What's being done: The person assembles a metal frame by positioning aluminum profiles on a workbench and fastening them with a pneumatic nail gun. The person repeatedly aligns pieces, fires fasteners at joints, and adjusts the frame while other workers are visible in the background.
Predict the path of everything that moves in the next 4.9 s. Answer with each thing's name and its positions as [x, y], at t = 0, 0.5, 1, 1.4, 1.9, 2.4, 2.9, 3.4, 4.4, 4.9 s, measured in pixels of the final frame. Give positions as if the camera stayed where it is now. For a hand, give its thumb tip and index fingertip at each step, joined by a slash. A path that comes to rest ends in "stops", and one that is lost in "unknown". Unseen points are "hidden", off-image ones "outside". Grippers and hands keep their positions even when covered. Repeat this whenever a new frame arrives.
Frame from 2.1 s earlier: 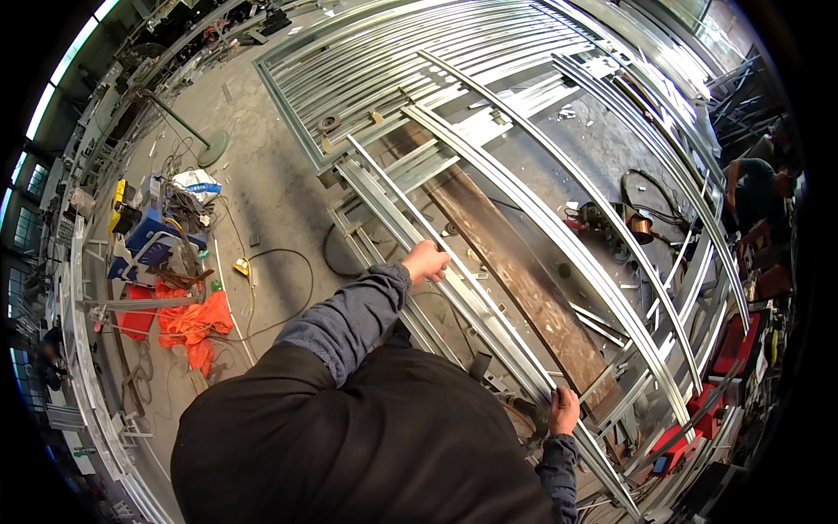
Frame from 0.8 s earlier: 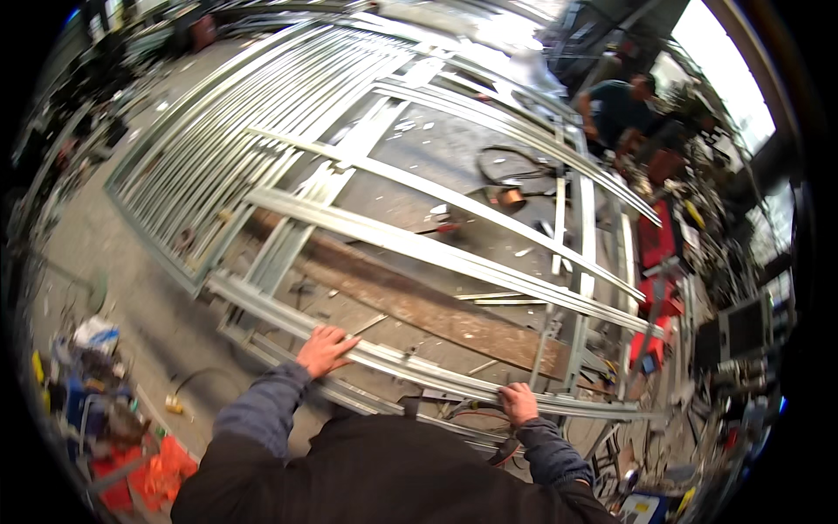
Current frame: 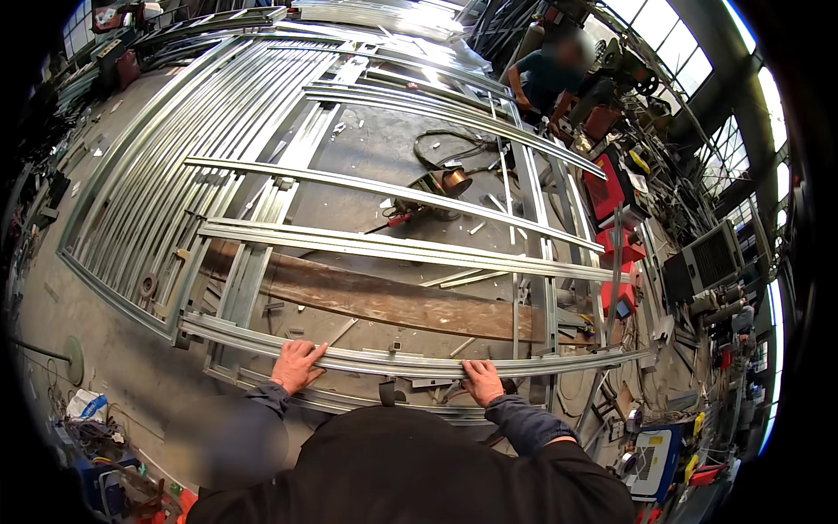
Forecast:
long silver metal profile: [395, 365] [395, 367] [394, 365] [388, 366] [374, 356] stops
silver gun tool with yellow grip and hose: hidden hidden hidden hidden [506, 390] [493, 388] [506, 394] [472, 405] [527, 406] [572, 403]
left hand: [321, 370]/[323, 345] [268, 362]/[275, 341] [270, 363]/[276, 341] [267, 358]/[271, 339] [283, 387]/[283, 357] [367, 411]/[367, 394] [497, 385]/[485, 388] [493, 396]/[489, 399] [407, 456]/[446, 439] [429, 472]/[465, 459]
right hand: [465, 383]/[463, 361] [467, 382]/[465, 361] [466, 380]/[466, 359] [463, 389]/[464, 367] [500, 403]/[513, 393] [489, 389]/[488, 391] [498, 402]/[507, 392] [489, 401]/[485, 396] [505, 413]/[500, 406] [546, 432]/[524, 407]

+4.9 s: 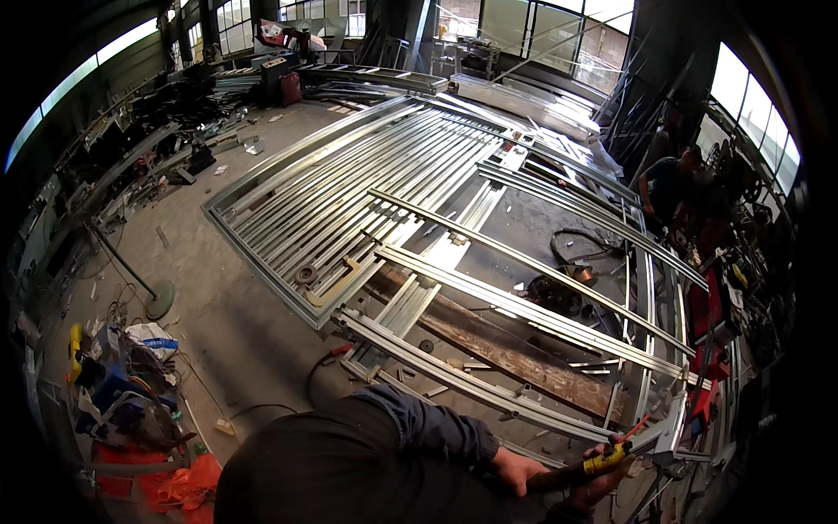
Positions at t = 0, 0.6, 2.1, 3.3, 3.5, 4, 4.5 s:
silver gun tool with yellow grip and hose: [655, 439] [622, 449] [454, 404] stops
left hand: [517, 496]/[549, 491] [476, 481]/[492, 461] [379, 354]/[384, 340] [372, 349]/[381, 346] stops
right hand: [633, 455]/[620, 436] [611, 468]/[577, 453] [442, 423]/[436, 421] stops

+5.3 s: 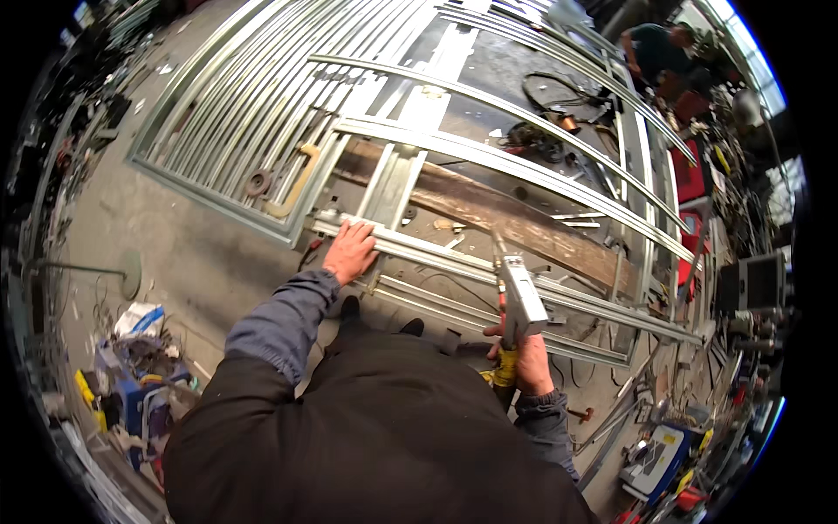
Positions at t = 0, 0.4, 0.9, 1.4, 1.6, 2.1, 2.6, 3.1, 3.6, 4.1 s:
long silver metal profile: [482, 272] [466, 267] stops
silver gun tool with yellow grip and hose: [520, 299] [495, 279] [415, 267] [357, 277] [349, 275] [345, 274] [340, 273] stops
left hand: [372, 254]/[368, 242] [389, 254]/[386, 230] [381, 255]/[385, 244] [383, 262]/[387, 246] [384, 264]/[387, 246] [382, 261]/[386, 246] [382, 260]/[385, 247] [382, 263]/[386, 249] [380, 262]/[385, 248] [380, 258]/[389, 236]
right hand: [524, 323]/[501, 307] [502, 308]/[481, 293] [421, 291]/[413, 288] [373, 299]/[369, 283] [366, 298]/[366, 280] [358, 293]/[362, 276] [354, 293]/[358, 273] stops

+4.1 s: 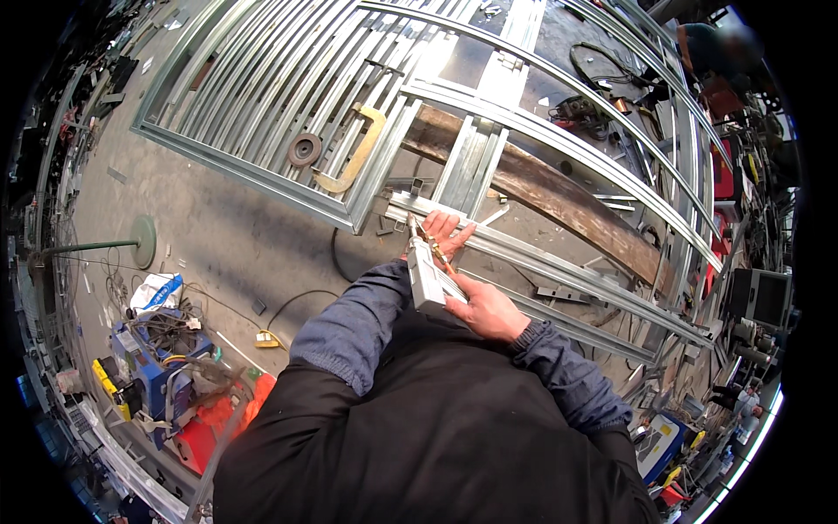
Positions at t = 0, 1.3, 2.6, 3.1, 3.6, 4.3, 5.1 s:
long silver metal profile: [542, 261] [542, 261] [542, 261] [542, 261] [542, 261] [542, 261] [590, 283]
silver gun tool with yellow grip and hose: [424, 274] [432, 278] [428, 275] [431, 277] [430, 278] [577, 277] [626, 258]
left hand: [458, 249]/[472, 226] [467, 260]/[476, 227] [470, 264]/[474, 227] [468, 260]/[475, 229] [465, 261]/[474, 228] [441, 239]/[459, 219] [434, 242]/[442, 227]
right hand: [444, 302]/[444, 280] [453, 304]/[450, 277] [448, 304]/[447, 267] [450, 304]/[449, 265] [446, 307]/[446, 271] [579, 312]/[579, 280] [633, 285]/[619, 261]

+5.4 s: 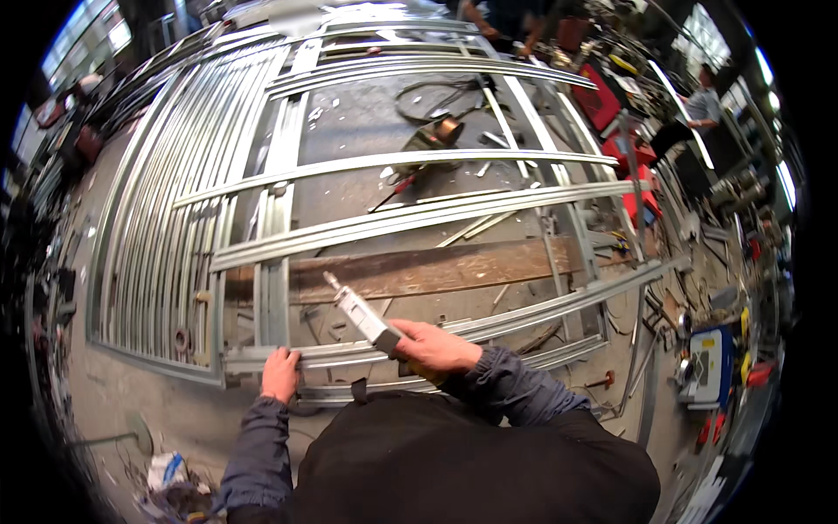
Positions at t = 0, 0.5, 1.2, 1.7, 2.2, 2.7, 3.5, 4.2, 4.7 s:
long silver metal profile: [399, 346] [354, 351] [361, 361] [361, 361] [361, 361] [361, 361] [361, 361] [436, 342] [452, 341]
silver gun tool with yellow grip and hose: [369, 322] [292, 326] [274, 337] [275, 334] [274, 333] [274, 332] [282, 323] [484, 299] [534, 364]
left hand: [296, 374]/[297, 356] [316, 372]/[307, 351] [317, 373]/[315, 364] [314, 377]/[314, 369] [315, 377]/[314, 368] [314, 377]/[314, 367] [314, 377]/[311, 369] [301, 375]/[300, 365] [361, 369]/[370, 356]
right hand: [389, 342]/[376, 333] [308, 336]/[309, 348] [285, 337]/[293, 357] [287, 331]/[293, 351] [286, 329]/[294, 351] [285, 328]/[294, 350] [295, 322]/[298, 345] [501, 318]/[470, 317] [534, 388]/[516, 373]

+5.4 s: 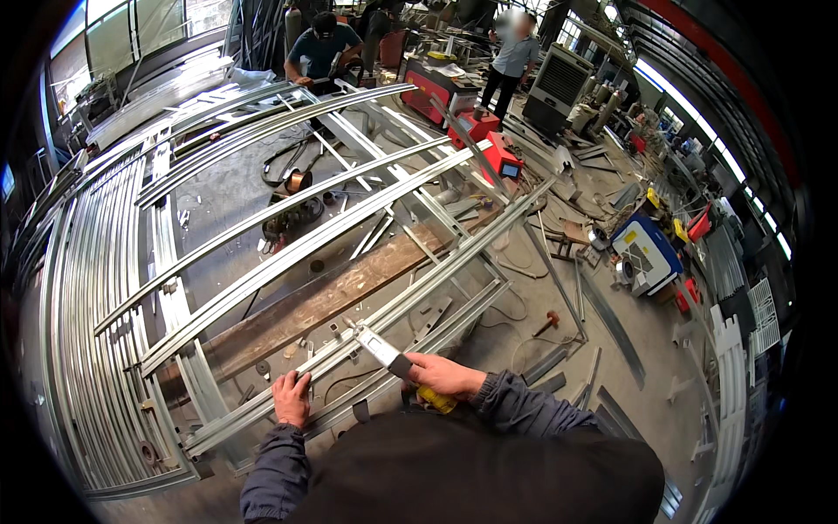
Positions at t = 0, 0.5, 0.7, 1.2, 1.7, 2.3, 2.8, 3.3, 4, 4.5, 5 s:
silver gun tool with yellow grip and hose: [385, 354] [407, 330] [409, 329] [399, 350] [413, 348] [400, 360] [400, 360] [399, 365] [395, 366] [399, 364] [418, 351]
left hand: [307, 387]/[309, 376] [305, 391]/[306, 379] [305, 392]/[306, 380] [314, 387]/[310, 376] [336, 371]/[334, 359] stops
right hand: [401, 367]/[392, 370] [425, 340]/[415, 346] [430, 341]/[417, 343] [424, 360]/[409, 353] [434, 355]/[420, 348] [421, 359]/[407, 351] [422, 358]/[407, 350] [421, 361]/[408, 354] [419, 365]/[408, 359] [422, 361]/[411, 354] [443, 348]/[426, 343]

